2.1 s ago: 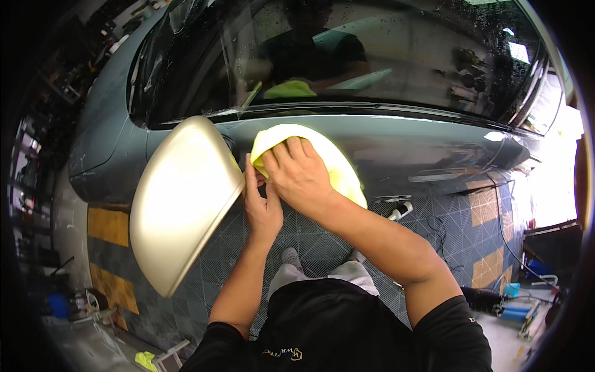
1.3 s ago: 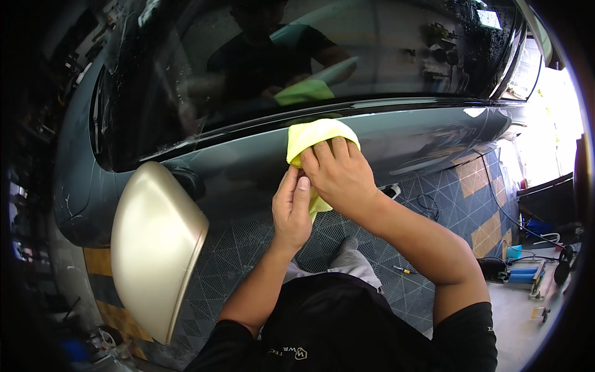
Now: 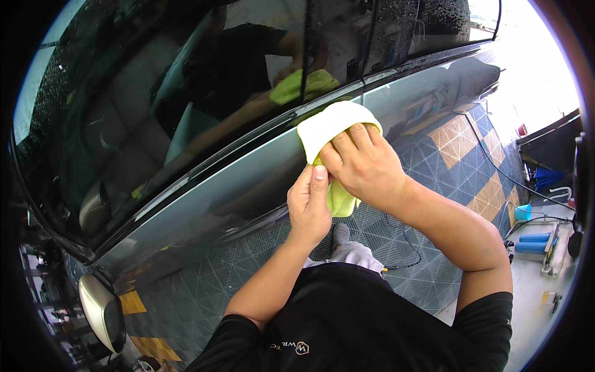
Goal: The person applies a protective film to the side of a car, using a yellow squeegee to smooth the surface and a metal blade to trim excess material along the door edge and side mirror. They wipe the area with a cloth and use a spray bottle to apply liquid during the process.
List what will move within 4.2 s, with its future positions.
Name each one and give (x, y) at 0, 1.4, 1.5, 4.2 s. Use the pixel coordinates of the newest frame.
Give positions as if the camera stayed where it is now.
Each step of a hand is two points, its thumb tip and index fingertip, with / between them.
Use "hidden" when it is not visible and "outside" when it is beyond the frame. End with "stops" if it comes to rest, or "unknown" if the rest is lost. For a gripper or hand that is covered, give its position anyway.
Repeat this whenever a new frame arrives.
yellow-green microfiber cloth: (333, 126) (126, 263) (134, 259) (325, 278)
yellow squeegee: (317, 162) (287, 259) (294, 255) hidden
left hand: (317, 168)/(334, 162) (152, 241)/(136, 235) (163, 236)/(146, 230) (361, 360)/(379, 335)
right hand: (336, 162)/(338, 152) (297, 266)/(288, 253) (305, 262)/(297, 249) (334, 281)/(331, 271)

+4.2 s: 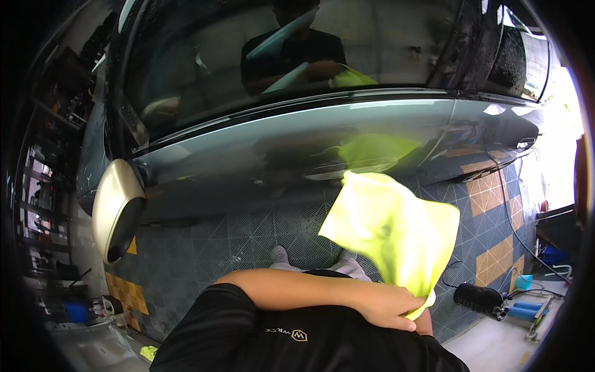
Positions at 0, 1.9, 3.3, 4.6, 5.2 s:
yellow-green microfiber cloth: (395, 228) (445, 186) (183, 205) (442, 172) (261, 238)
yellow squeegee: hidden hidden (217, 151) (503, 151) (246, 173)
left hand: (409, 320)/(426, 298) (420, 197)/(401, 153) (187, 216)/(191, 204) (451, 183)/(452, 180) (250, 246)/(259, 243)
right hand: (388, 245)/(387, 237) (421, 183)/(420, 167) (218, 148)/(231, 135) (503, 160)/(503, 150) (272, 172)/(245, 166)

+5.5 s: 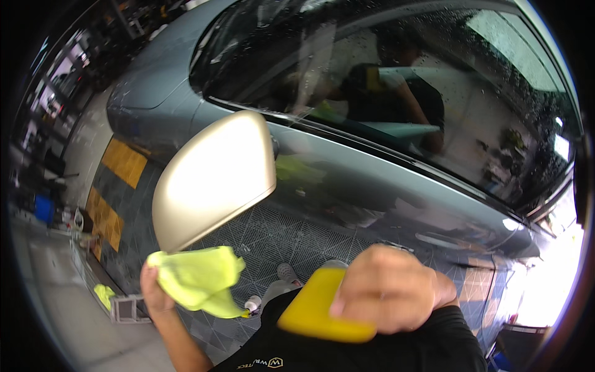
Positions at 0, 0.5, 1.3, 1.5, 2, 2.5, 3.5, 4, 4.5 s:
yellow-green microfiber cloth: (200, 277) (91, 97) (158, 84) stops
yellow squeegee: (325, 307) (205, 293) (336, 326) stops
snap-off utility knife: hidden hidden hidden hidden hidden (237, 315) (267, 199) outside (432, 67)
clear film offcut: (314, 65) (314, 65) (314, 65) (314, 65) (314, 65) (305, 84) (321, 56) (311, 50) (337, 78)
left hand: (155, 267)/(161, 256) (81, 52)/(86, 49) (221, 90)/(227, 84) (235, 97)/(242, 93) (253, 104)/(257, 104) (300, 57)/(326, 58) (286, 230)/(282, 214) (288, 148)/(276, 127) (281, 146)/(271, 131)
right hand: (355, 304)/(344, 304) (245, 295)/(239, 277) (239, 296)/(241, 296) (229, 292)/(235, 294) (212, 279)/(218, 281) (238, 319)/(239, 322) outside (339, 4)/(345, 11) (413, 87)/(409, 78)

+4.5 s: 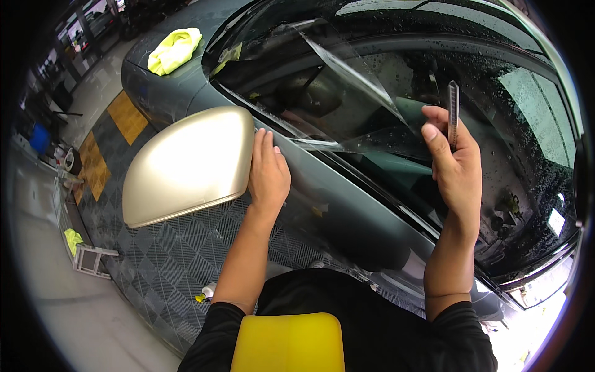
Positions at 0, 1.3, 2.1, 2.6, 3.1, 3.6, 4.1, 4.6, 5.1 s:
snap-off utility knife: (453, 113) (334, 170) (277, 136) (278, 134) (278, 139) (297, 163) (331, 193) (357, 213) (370, 234)
clear film offcut: (349, 98) (336, 126) (336, 126) (336, 126) (336, 126) (336, 126) (333, 156) (317, 145) (326, 145)
left hand: (277, 149)/(271, 131) (281, 148)/(270, 127) (275, 142)/(255, 127) (277, 142)/(253, 127) (259, 226)/(257, 211) (195, 81)/(216, 59) (281, 145)/(325, 137) (310, 103)/(315, 101) (331, 106)/(352, 112)
right hand: (426, 130)/(425, 118) (344, 192)/(345, 182) (300, 169)/(296, 141) (299, 167)/(298, 141) (301, 174)/(300, 143) (317, 196)/(315, 175) (345, 234)/(348, 222) (339, 248)/(346, 238) (336, 240)/(333, 228)

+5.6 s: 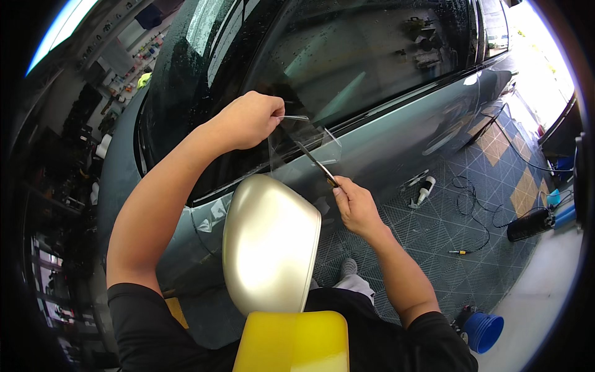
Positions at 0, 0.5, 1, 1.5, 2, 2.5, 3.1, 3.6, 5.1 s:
snap-off utility knife: (314, 160) (319, 165) (320, 123) (235, 98) (235, 87) (305, 96) (320, 167) (301, 154) (307, 176)
clear film offcut: (302, 141) (294, 155) (277, 151) (245, 148) (266, 164) (244, 154) (263, 169) hidden (197, 178)
left hand: (274, 120)/(273, 120) (271, 132)/(276, 134) (254, 123)/(263, 126) (213, 133)/(226, 120) (252, 161)/(254, 141) (226, 118)/(229, 114) (257, 165)/(268, 149) (256, 173)/(261, 163) (261, 191)/(261, 174)
right hand: (336, 189)/(333, 178) (334, 192)/(327, 183) (324, 153)/(318, 148) (271, 121)/(263, 120) (259, 120)/(248, 121) (323, 134)/(312, 126) (335, 191)/(328, 182) (310, 184)/(300, 178) (329, 199)/(321, 187)

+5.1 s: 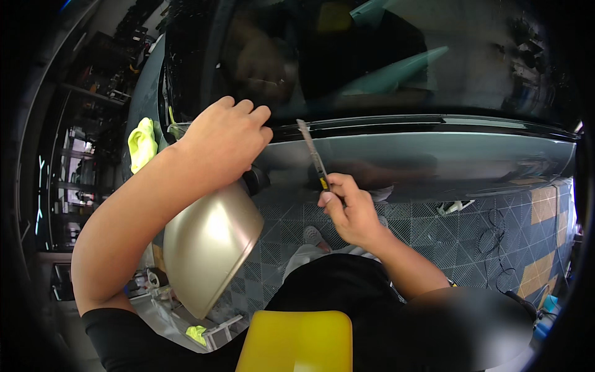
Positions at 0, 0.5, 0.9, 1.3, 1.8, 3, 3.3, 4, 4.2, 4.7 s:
snap-off utility knife: (314, 156) (257, 177) (252, 169) (248, 165) (245, 174) (255, 147) (276, 123) (328, 124) (367, 115) (246, 316)
clear film offcut: (178, 130) (220, 135) (252, 139) (246, 142) (248, 153) (219, 137) (211, 128) (122, 219) (203, 297) hidden
left hand: (244, 161)/(250, 141) (245, 141)/(243, 140) (243, 134)/(242, 132) (242, 135)/(238, 134) (240, 134)/(237, 131) (203, 114)/(204, 118) (199, 97)/(202, 103) (84, 221)/(88, 219) (171, 289)/(176, 292) (320, 348)/(321, 349)
right hand: (326, 195)/(325, 177) (263, 213)/(268, 199) (256, 203)/(262, 191) (253, 195)/(259, 189) (253, 202)/(261, 197) (269, 181)/(272, 169) (277, 160)/(280, 160) (324, 158)/(313, 156) (357, 157)/(347, 114) (274, 324)/(230, 277)

